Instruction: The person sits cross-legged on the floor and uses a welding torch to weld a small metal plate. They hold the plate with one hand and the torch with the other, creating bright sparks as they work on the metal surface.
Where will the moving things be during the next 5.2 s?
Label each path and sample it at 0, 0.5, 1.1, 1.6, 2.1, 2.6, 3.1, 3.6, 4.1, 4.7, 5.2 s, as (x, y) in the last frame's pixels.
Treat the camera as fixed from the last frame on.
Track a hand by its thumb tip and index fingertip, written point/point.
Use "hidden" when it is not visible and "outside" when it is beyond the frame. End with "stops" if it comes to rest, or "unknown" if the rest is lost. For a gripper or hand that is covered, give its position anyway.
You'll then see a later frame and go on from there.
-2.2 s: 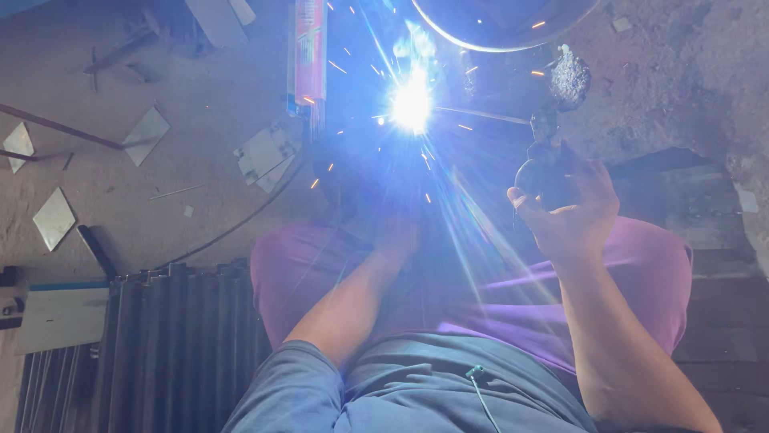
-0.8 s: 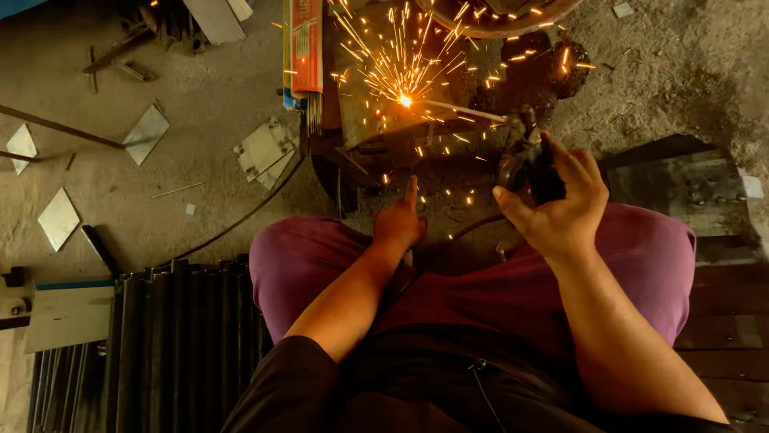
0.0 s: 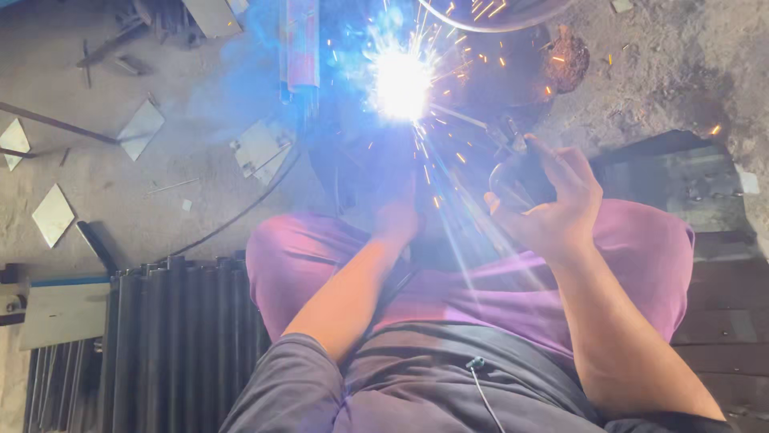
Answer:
black welding electrode holder with rod: (519, 168) (522, 166) (543, 148) (541, 150) (540, 153) (536, 150) (541, 149) (542, 149) (543, 149) (628, 135) (595, 110)
steel plate with welded bracket: (385, 83) (385, 83) (385, 83) (385, 83) (385, 83) (385, 83) (385, 83) hidden hidden (383, 87) (369, 92)
left hand: (418, 215)/(408, 172) (419, 214)/(408, 171) (421, 215)/(405, 171) (420, 212)/(407, 172) (419, 214)/(407, 174) (424, 213)/(405, 170) (423, 212)/(410, 170) (421, 213)/(410, 190) (423, 214)/(409, 193) (391, 158)/(408, 160) (372, 166)/(392, 170)
right hand: (499, 194)/(531, 138) (500, 191)/(533, 138) (514, 181)/(559, 128) (519, 185)/(553, 132) (519, 185)/(548, 135) (517, 184)/(540, 144) (520, 182)/(546, 136) (519, 183)/(548, 135) (521, 180)/(543, 136) (664, 130)/(618, 127) (602, 127)/(583, 120)

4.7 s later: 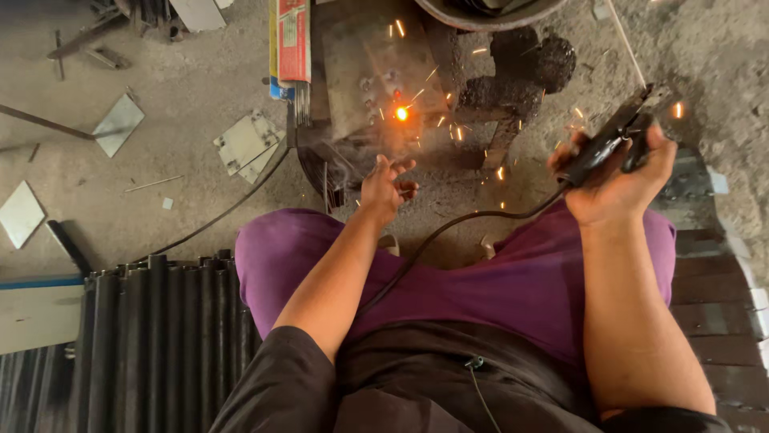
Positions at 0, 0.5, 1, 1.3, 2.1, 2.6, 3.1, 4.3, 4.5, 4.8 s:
black welding electrode holder with rod: (613, 136) (583, 111) (542, 62) (530, 70) (512, 76) stops
steel plate with welded bracket: (382, 82) (366, 87) (377, 80) (379, 77) (368, 75) stops
left hand: (381, 157)/(396, 160) (361, 165)/(381, 169) (332, 126)/(344, 140) (330, 127)/(344, 138) (322, 151)/(329, 150) (323, 149)/(331, 149) (323, 151)/(330, 145) (320, 149)/(323, 146) stops
right hand: (646, 131)/(603, 128) (589, 128)/(571, 121) (511, 110)/(554, 52) (500, 110)/(551, 53) (498, 129)/(516, 76) (490, 125)/(513, 63) (495, 125)/(515, 81) (496, 128)/(518, 66) (494, 129)/(514, 63) (493, 127)/(512, 68)

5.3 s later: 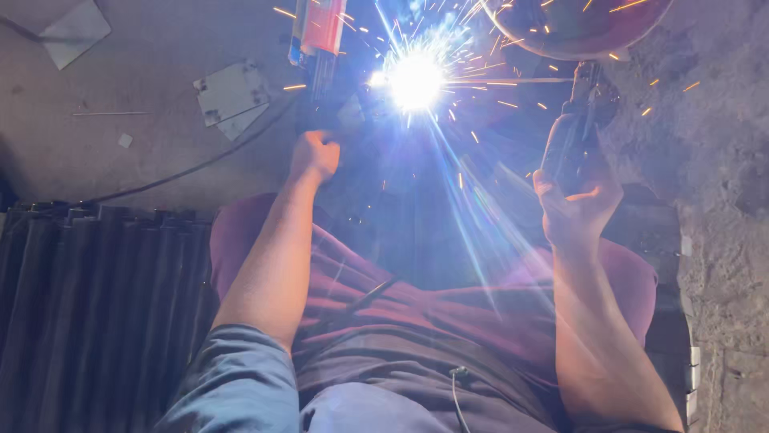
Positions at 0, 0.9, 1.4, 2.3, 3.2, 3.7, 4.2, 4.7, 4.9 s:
black welding electrode holder with rod: (571, 132) (748, 282) (683, 332) hidden hidden hidden hidden hidden hidden
steel plate with welded bracket: (427, 93) (427, 93) (427, 93) (561, 107) outside (734, 308) (675, 291) (667, 273) (658, 276)
left hand: (333, 142)/(335, 135) (409, 318)/(417, 312) (354, 143)/(361, 155) (521, 77)/(519, 90) (424, 60)/(440, 110) (325, 126)/(352, 146) (363, 141)/(376, 155) (356, 145)/(363, 152) (367, 145)/(369, 145)
right hand: (541, 173)/(567, 129) (763, 272)/(739, 257) (682, 314)/(666, 327) (694, 230)/(674, 227) outside (724, 314)/(708, 307) (628, 284)/(609, 269) (629, 279)/(611, 272) (705, 310)/(689, 300)

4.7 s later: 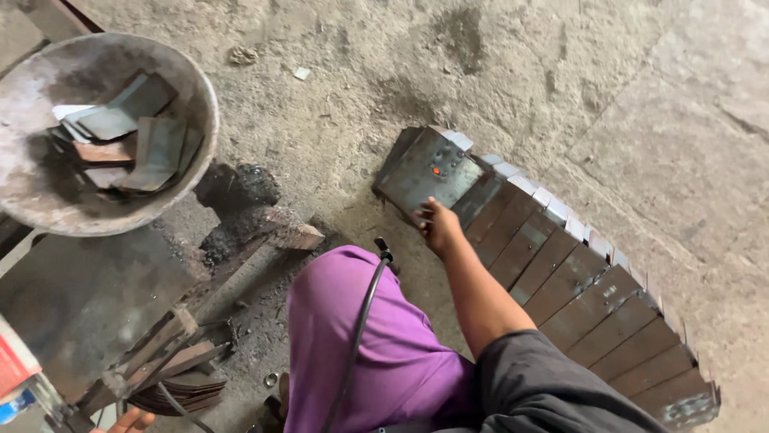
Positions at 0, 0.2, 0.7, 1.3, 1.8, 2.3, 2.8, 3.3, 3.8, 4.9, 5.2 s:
steel plate with welded bracket: (433, 176) (410, 161) stops
rusty curved steel plate: hidden hidden hidden (197, 392) (183, 395) outside outside (141, 292) (131, 294) (106, 312) (106, 312)
small bent metal bracket: hidden hidden hidden hidden hidden hidden hidden hidden hidden (193, 353) (190, 374)
left hand: (110, 407)/(132, 392) (105, 413)/(116, 400) (161, 405)/(176, 400) (230, 382)/(237, 392) (211, 394)/(213, 400) outside outside (169, 347)/(158, 326) (183, 348)/(154, 330) (232, 387)/(243, 352) (219, 385)/(225, 376)
right hand: (430, 194)/(418, 200) (482, 167)/(471, 167) (478, 187)/(468, 188) (335, 255)/(334, 248) (315, 271)/(310, 260) (303, 297)/(298, 283) (278, 293)/(267, 280) (327, 233)/(317, 221) (203, 171)/(209, 158) (228, 329)/(207, 293) (248, 377)/(229, 327)

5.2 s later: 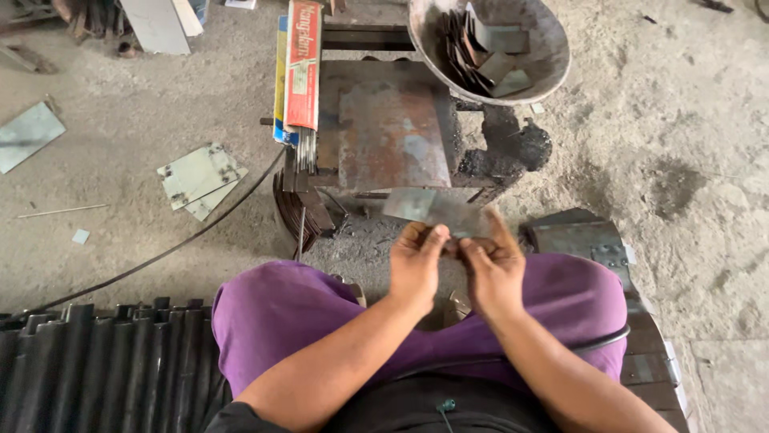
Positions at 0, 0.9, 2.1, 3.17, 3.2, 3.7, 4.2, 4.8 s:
black welding electrode holder with rod: hidden hidden (703, 210) (531, 240) (532, 241) (518, 238) (501, 245) (506, 247)
small bent metal bracket: (433, 209) (405, 179) stops
left hand: (443, 230)/(443, 230) (398, 201)/(402, 193) stops
right hand: (467, 243)/(481, 211) (618, 328)/(611, 328) (728, 185)/(741, 174) (498, 251)/(538, 217) (497, 252)/(539, 216) (483, 253)/(531, 213) (476, 261)/(511, 216) (479, 259)/(519, 218)

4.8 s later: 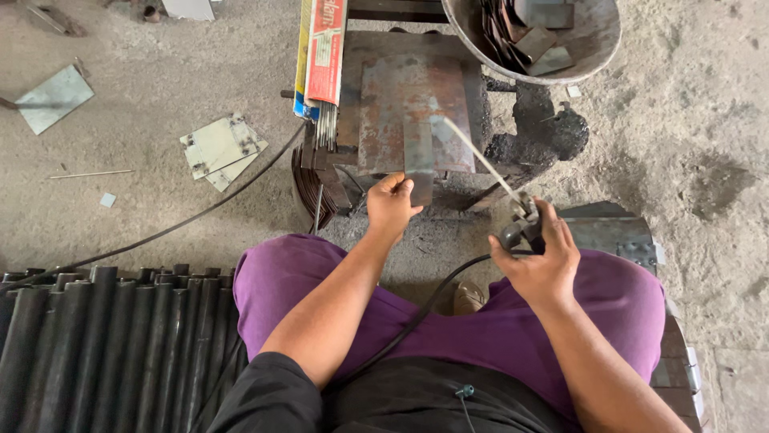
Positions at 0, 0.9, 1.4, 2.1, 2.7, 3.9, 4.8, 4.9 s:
black welding electrode holder with rod: (524, 226) (530, 219) (533, 221) (541, 218) (537, 218) (552, 218) (527, 215) (526, 215)
right hand: (495, 238)/(539, 196) (499, 234)/(548, 191) (500, 235)/(551, 195) (508, 231)/(560, 189) (509, 236)/(558, 190) (523, 235)/(560, 185) (495, 225)/(527, 198) (493, 224)/(526, 197)

